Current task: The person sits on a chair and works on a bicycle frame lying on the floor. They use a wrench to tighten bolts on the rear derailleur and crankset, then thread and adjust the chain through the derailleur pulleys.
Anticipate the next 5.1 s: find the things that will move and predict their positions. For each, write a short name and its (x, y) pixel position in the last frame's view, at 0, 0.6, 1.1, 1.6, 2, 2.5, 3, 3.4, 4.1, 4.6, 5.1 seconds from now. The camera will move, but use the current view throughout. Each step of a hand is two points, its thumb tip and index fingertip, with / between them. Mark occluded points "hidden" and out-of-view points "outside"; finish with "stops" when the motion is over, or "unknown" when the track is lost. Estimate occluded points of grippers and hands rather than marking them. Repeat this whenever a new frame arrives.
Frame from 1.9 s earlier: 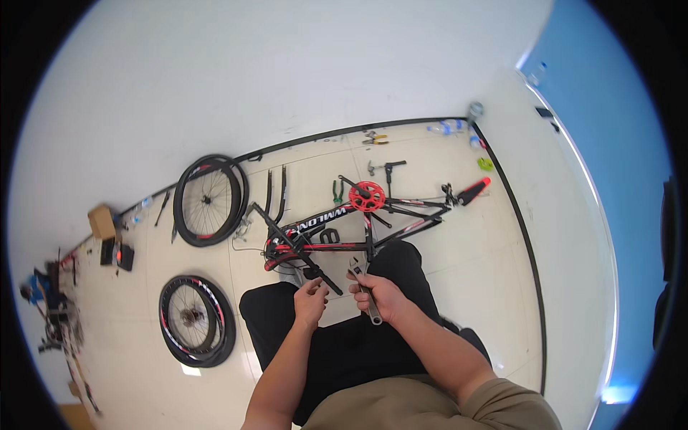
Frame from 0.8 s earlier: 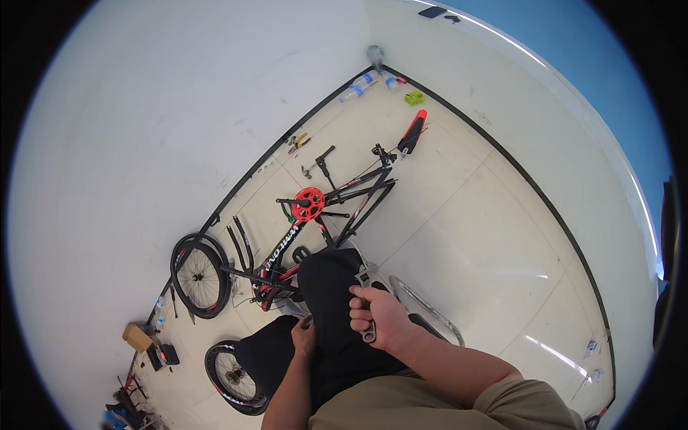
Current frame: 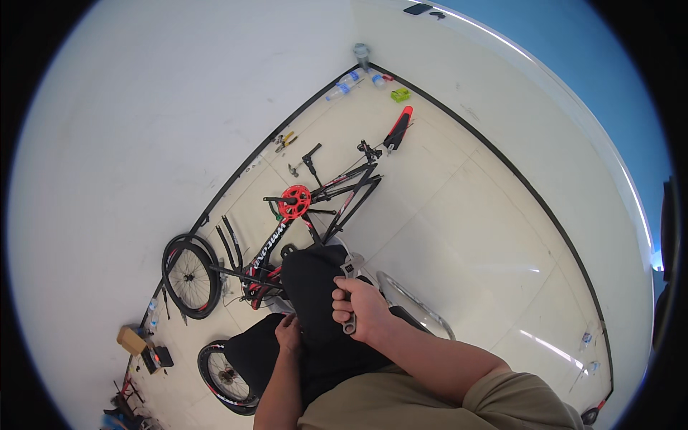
silver adjustable wrench: (349, 293) (346, 292) (348, 294) (348, 294) (347, 295) (347, 295) (348, 295) (351, 295) (376, 254) (298, 279) (306, 293)
left hand: (297, 317)/(295, 313) (301, 317)/(296, 314) (296, 322)/(297, 314) (295, 320)/(298, 317) (297, 321)/(297, 317) (299, 318)/(295, 316) (302, 317)/(298, 314) (307, 314)/(302, 311) (258, 301)/(253, 295) (220, 326)/(213, 323) (219, 326)/(216, 325)
right hand: (340, 281)/(340, 282) (335, 283)/(333, 282) (337, 283)/(341, 288) (336, 284)/(339, 288) (336, 286)/(339, 288) (335, 286)/(339, 289) (337, 285)/(340, 288) (338, 285)/(343, 286) (373, 239)/(358, 240) (288, 272)/(286, 273) (296, 293)/(298, 294)

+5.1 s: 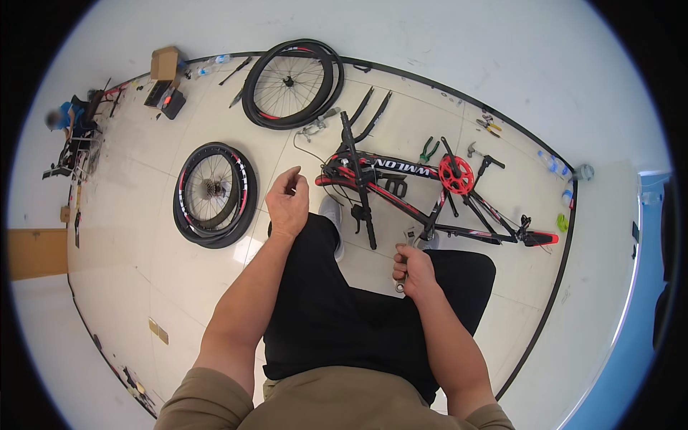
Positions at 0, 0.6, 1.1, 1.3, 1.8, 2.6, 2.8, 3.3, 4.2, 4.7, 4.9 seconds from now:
silver adjustable wrench: (406, 259) (419, 242) (428, 175) (439, 174) (435, 175) (433, 172) (433, 172) (431, 171) stops
black bicycle handlebar: (359, 180) (359, 180) (359, 180) (353, 177) (343, 182) (357, 168) (357, 162) (364, 150) (363, 151) (355, 152) (353, 155)
left hand: (302, 177)/(297, 169) (310, 181)/(307, 172) (366, 206)/(360, 201) (363, 208)/(353, 206) (354, 203)/(346, 204) (363, 164)/(355, 167) (364, 161)/(360, 161) (359, 148)/(359, 149) (364, 156)/(360, 156) (351, 142)/(353, 148) (351, 150)/(351, 153)
right hand: (399, 247)/(399, 250) (414, 227)/(415, 230) (427, 159)/(428, 163) (441, 158)/(439, 161) (436, 160)/(436, 164) (434, 158)/(435, 163) (434, 158)/(435, 163) (432, 157)/(432, 162) stops

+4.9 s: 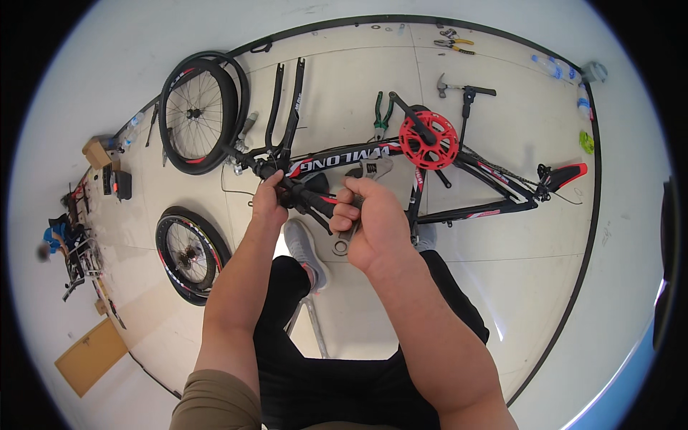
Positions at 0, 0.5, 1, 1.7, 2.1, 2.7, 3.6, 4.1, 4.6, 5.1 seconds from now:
silver adjustable wrench: (356, 205) (360, 199) (358, 204) (359, 198) (353, 201) (356, 180) (484, 234) (490, 217) (499, 230) (402, 355)
black and red bicycle frame: (419, 177) (419, 177) (419, 177) (419, 177) (419, 177) (419, 177) (424, 182) (425, 173) (388, 174) (310, 236)
black bicycle handlebar: (282, 181) (275, 197) (282, 163) (286, 152) (288, 143) (300, 153) stops
left hand: (279, 172)/(282, 174) (280, 188)/(285, 187) (306, 164)/(290, 166) (300, 144)/(296, 151) (296, 148)/(294, 143) (329, 222)/(332, 208) (365, 277)/(370, 241) (372, 288)/(378, 256) (372, 291)/(378, 259) (379, 295)/(339, 243)
right hand: (349, 179)/(353, 186) (354, 175)/(352, 178) (352, 178)/(354, 185) (351, 175)/(354, 183) (344, 181)/(346, 191) (353, 163)/(345, 165) (474, 223)/(487, 211) (489, 211)/(497, 206) (502, 206)/(505, 201) (362, 326)/(377, 290)

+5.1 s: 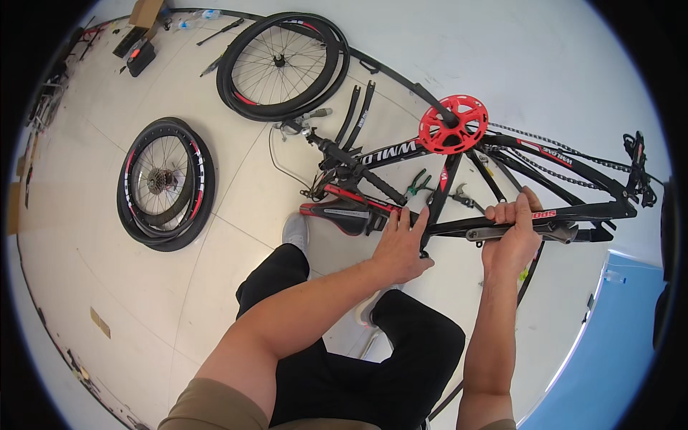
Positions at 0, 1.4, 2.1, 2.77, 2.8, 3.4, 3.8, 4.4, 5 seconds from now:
silver adjustable wrench: (520, 231) (415, 188) (382, 160) (367, 167) (370, 177) (570, 164) (479, 73) (477, 105) (494, 118)
black and red bicycle frame: (446, 177) (431, 149) (435, 150) (410, 149) (411, 153) (422, 154) (423, 160) (412, 165) (416, 169)
bicycle chain: (559, 159) (559, 159) (559, 159) (559, 159) (559, 159) (559, 159) (559, 159) (465, 40) (475, 45)
left hand: (426, 263)/(421, 207) (381, 254)/(385, 228) (519, 66)/(448, 19) (468, 32)/(419, 41) (465, 32)/(415, 38) (445, 51)/(415, 40) (453, 59)/(438, 46) (452, 58)/(433, 46) (455, 57)/(431, 50)
right hand: (522, 196)/(522, 187) (397, 181)/(407, 180) (379, 168)/(392, 161) (365, 181)/(386, 149) (365, 184)/(386, 151) (535, 164)/(528, 132) (472, 95)/(469, 95) (462, 132)/(457, 128) (468, 133)/(461, 131)

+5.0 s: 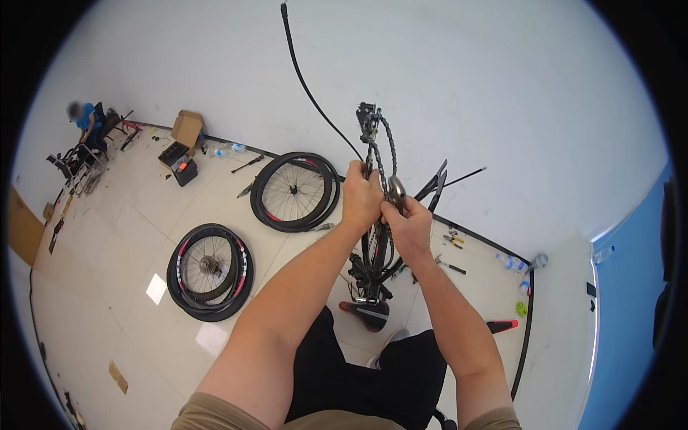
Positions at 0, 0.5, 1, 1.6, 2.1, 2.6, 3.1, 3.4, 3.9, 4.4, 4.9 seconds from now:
silver adjustable wrench: (397, 193) (403, 174) (383, 176) (398, 176) (398, 172) (398, 122) (371, 127) (373, 129) (395, 148) (395, 144) (342, 170)
bicycle chain: (387, 161) (389, 151) (389, 150) (383, 153) (386, 152) (380, 173) (380, 178) (379, 178) (382, 181) (382, 181) (352, 147)
left hand: (375, 172)/(367, 172) (378, 172)/(371, 173) (389, 181)/(375, 177) (379, 172)/(370, 176) (379, 173)/(373, 172) (381, 172)/(374, 170) (379, 172)/(373, 171) (378, 172)/(372, 170) (377, 177)/(372, 171) (380, 175)/(375, 171) (381, 171)/(372, 172)
right hand: (384, 205)/(384, 205) (393, 182)/(393, 183) (373, 179)/(373, 177) (380, 178)/(383, 195) (386, 174)/(391, 185) (374, 130)/(390, 144) (376, 136)/(386, 138) (374, 137)/(381, 136) (377, 157)/(378, 164) (373, 153)/(373, 160) (344, 178)/(346, 157)

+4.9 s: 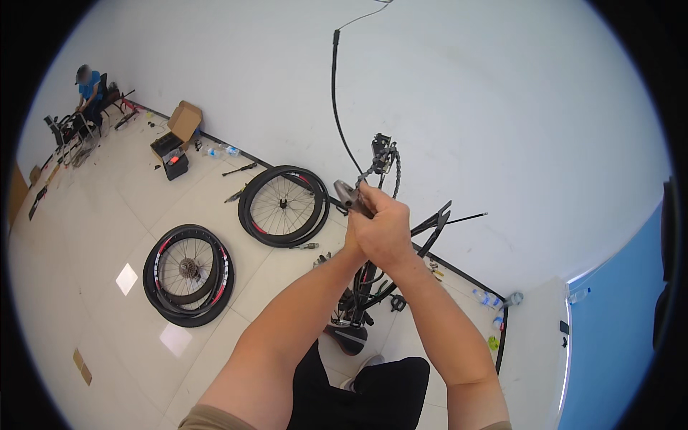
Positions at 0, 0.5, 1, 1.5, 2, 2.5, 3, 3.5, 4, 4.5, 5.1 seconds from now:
silver adjustable wrench: (353, 199) (362, 252) (400, 345) (365, 370) (352, 366) (348, 359) (351, 358) (374, 344) (454, 245) (441, 214) (447, 211)
black and red bicycle frame: (368, 274) (370, 267) (381, 257) (374, 262) (378, 262) (383, 264) (390, 264) (387, 261) (393, 260) stops
bicycle chain: (368, 177) (374, 199) (375, 236) (375, 236) (375, 236) (375, 236) (375, 236) (375, 236) (375, 236) (375, 236) (361, 243)
left hand: (385, 203)/(375, 202) (376, 201)/(368, 203) (371, 196)/(362, 192) (356, 182)/(347, 185) (356, 179)/(346, 183) (355, 176)/(349, 193) (366, 181)/(359, 191) (367, 183)/(359, 187) (378, 191)/(372, 190) (381, 195)/(372, 197) (369, 233)/(361, 228)
right hand: (354, 207)/(359, 186) (368, 256)/(374, 225) (399, 320)/(393, 319) (365, 352)/(363, 349) (354, 348)/(353, 344) (350, 343)/(348, 339) (352, 343)/(350, 338) (365, 337)/(365, 331) (440, 234)/(443, 229) (432, 212)/(445, 197) (441, 201)/(443, 193)

